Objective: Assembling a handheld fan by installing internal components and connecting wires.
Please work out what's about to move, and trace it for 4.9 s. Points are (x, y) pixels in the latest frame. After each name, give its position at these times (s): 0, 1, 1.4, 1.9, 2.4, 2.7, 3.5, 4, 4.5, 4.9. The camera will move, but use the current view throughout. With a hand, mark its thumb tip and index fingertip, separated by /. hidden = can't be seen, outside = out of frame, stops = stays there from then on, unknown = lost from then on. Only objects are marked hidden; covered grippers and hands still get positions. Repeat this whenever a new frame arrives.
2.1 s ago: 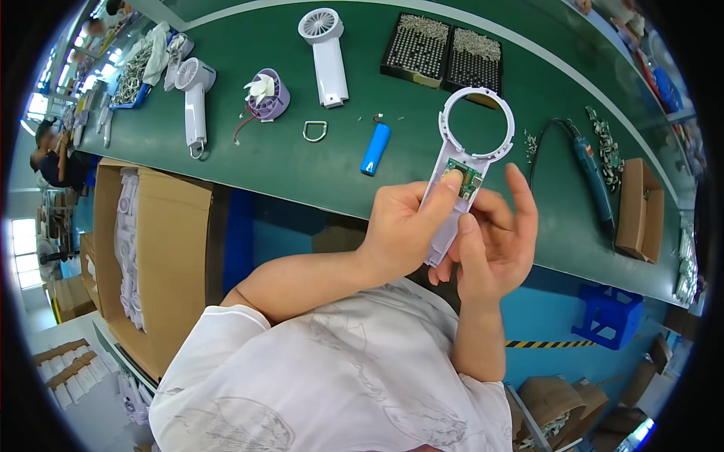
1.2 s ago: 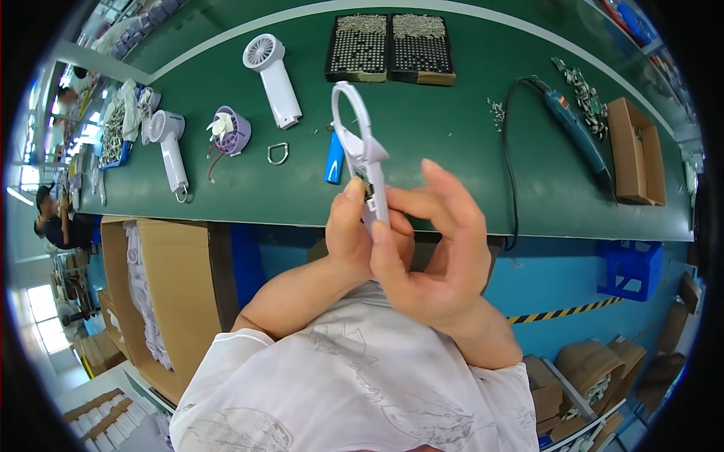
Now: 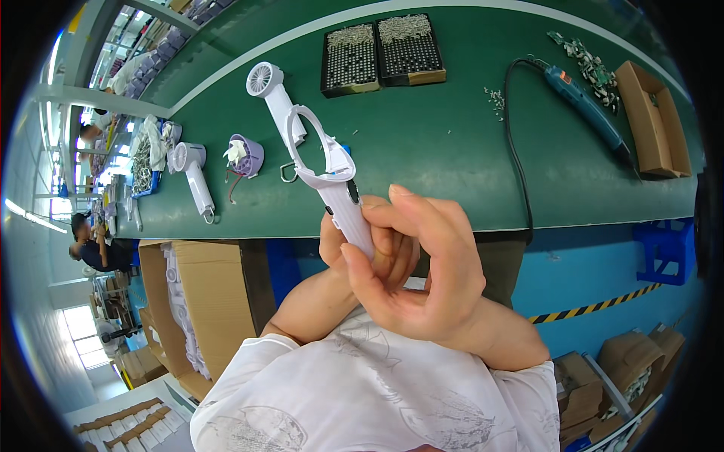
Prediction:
lavender fan housing half with circuit board: (336, 189) (439, 180) (450, 179) (451, 180) (419, 166) (421, 168) (413, 172) (413, 171) (418, 171) (447, 186)
left hand: (329, 214)/(380, 255) (437, 203)/(436, 217) (444, 212)/(426, 228) (440, 205)/(424, 219) (411, 177)/(428, 212) (408, 179)/(426, 219) (400, 183)/(422, 221) (401, 181)/(422, 217) (405, 180)/(426, 216) (436, 212)/(429, 227)
right hand: (362, 245)/(402, 186) (448, 194)/(441, 198) (464, 191)/(452, 194) (456, 192)/(458, 206) (437, 199)/(440, 156) (431, 206)/(448, 150) (429, 207)/(450, 149) (428, 206)/(447, 152) (430, 207)/(447, 154) (453, 203)/(444, 183)

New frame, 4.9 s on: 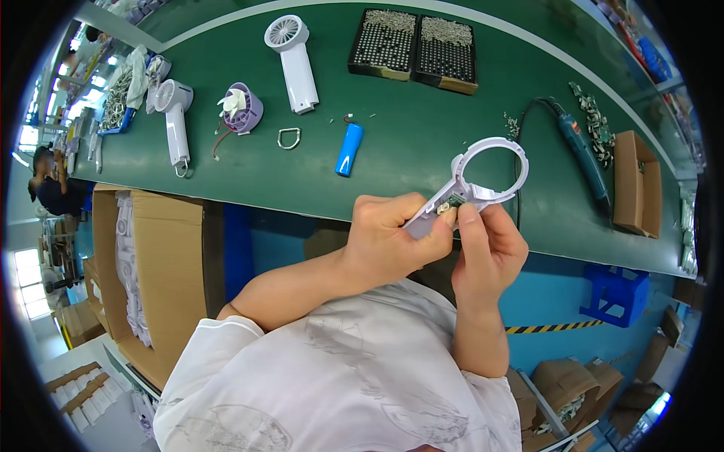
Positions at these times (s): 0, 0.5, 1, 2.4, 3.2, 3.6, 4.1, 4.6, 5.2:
lavender fan housing half with circuit board: (459, 193) (465, 199) (477, 199) (421, 181) (396, 165) (381, 137) (384, 154) (392, 171) (384, 159)
left hand: (442, 215)/(430, 228) (450, 219)/(425, 229) (460, 232)/(434, 224) (421, 188)/(420, 221) (382, 156)/(401, 210) (355, 139)/(392, 184) (365, 151)/(404, 201) (377, 169)/(408, 215) (367, 156)/(403, 208)
right hand: (465, 211)/(459, 190) (468, 211)/(458, 215) (483, 217)/(468, 217) (435, 186)/(431, 199) (459, 175)/(445, 172) (502, 72)/(495, 62) (469, 65)/(465, 61) (478, 78)/(478, 71) (580, 126)/(586, 110)

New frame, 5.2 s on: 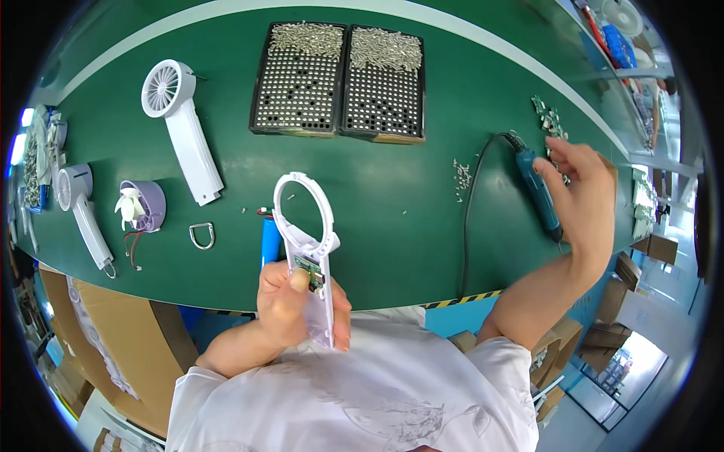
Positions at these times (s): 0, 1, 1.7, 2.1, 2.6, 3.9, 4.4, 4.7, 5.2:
lavender fan housing half with circuit board: (311, 263) (365, 241) (384, 247) (386, 245) (385, 277) (342, 251) (345, 233) (348, 231) (319, 234)
teal electric screwdriver: (539, 192) (631, 234) (645, 183) (615, 123) (604, 148) (594, 97) (646, 272) (615, 390) (490, 313)
left hand: (292, 272)/(341, 311) (364, 248)/(376, 278) (384, 264)/(390, 288) (386, 263)/(390, 287) (385, 298)/(381, 310) (339, 259)/(360, 283) (339, 235)/(364, 262) (341, 228)/(364, 258) (311, 229)/(340, 248)
right hand: (541, 165)/(550, 143) (659, 270)/(642, 181) unknown

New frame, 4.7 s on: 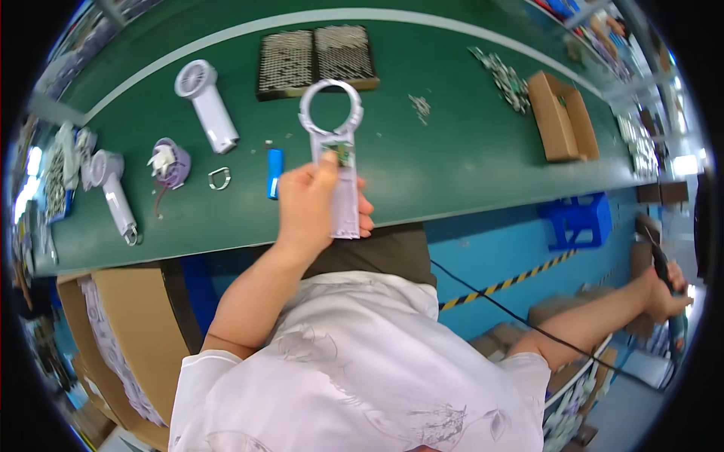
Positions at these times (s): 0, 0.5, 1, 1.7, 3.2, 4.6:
lavender fan housing half with circuit board: (335, 154) (312, 155) (296, 165) (303, 186) (364, 166) (371, 186)
teal electric screwdriver: (670, 296) (518, 284) hidden hidden outside outside
left hand: (328, 148)/(354, 182) (303, 146)/(333, 175) (278, 163)/(322, 191) (315, 200)/(335, 225) (359, 172)/(376, 202) (366, 202)/(367, 223)
right hand: (689, 292)/(681, 284) (514, 272)/(513, 280) (384, 266)/(383, 275) (397, 325)/(393, 332) outside outside

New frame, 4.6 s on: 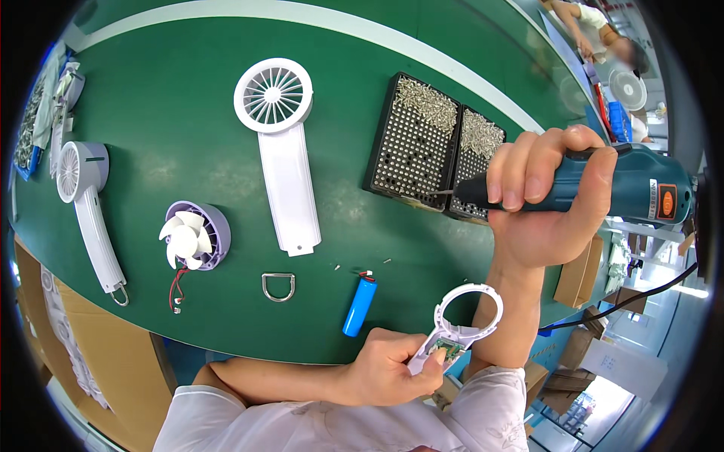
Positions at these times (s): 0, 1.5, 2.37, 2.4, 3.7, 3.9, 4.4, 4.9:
lavender fan housing half with circuit board: (449, 339) (449, 295) (441, 301) (441, 302) (422, 324) (425, 319) (421, 320) (428, 293)
teal electric screwdriver: (577, 184) (627, 304) (590, 375) (590, 376) (594, 395) (600, 391) (600, 395) (604, 274)
left hand: (445, 361)/(432, 369) (448, 303)/(445, 322) (450, 306)/(438, 322) (450, 306)/(439, 321) (445, 288)/(437, 307) (446, 291)/(435, 305) (440, 289)/(432, 304) (432, 292)/(427, 313)
right hand: (616, 166)/(572, 131) (671, 335)/(672, 328) (602, 412)/(603, 398) (601, 413)/(602, 399) (524, 402)/(546, 384) (530, 404)/(563, 365) (529, 411)/(562, 373) (617, 264)/(600, 249)

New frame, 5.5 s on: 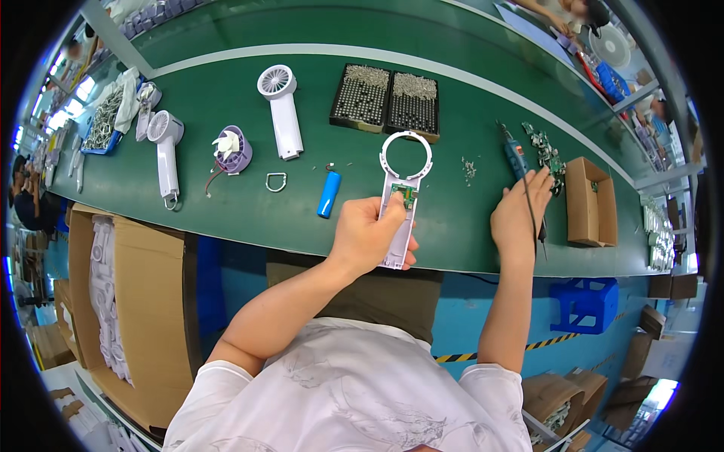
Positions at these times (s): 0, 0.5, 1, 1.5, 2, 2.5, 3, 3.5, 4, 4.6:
lavender fan housing half with circuit board: (400, 195) (399, 196) (375, 206) (364, 212) (348, 227) (345, 230) (342, 223) (373, 226) (418, 239) (421, 260)
teal electric screwdriver: (519, 167) (511, 205) stops
left hand: (401, 194)/(408, 225) (393, 193)/(411, 222) (354, 201)/(392, 235) (336, 215)/(371, 272) (319, 229)/(379, 230) (313, 239)/(387, 214) (331, 233)/(387, 215) (356, 233)/(403, 227) (406, 248)/(420, 258) (411, 273)/(414, 285)
right hand: (513, 190)/(536, 172) (479, 199)/(477, 188) (385, 244)/(400, 213) (372, 253)/(393, 230) (368, 262)/(395, 241) (363, 264)/(387, 240) unknown

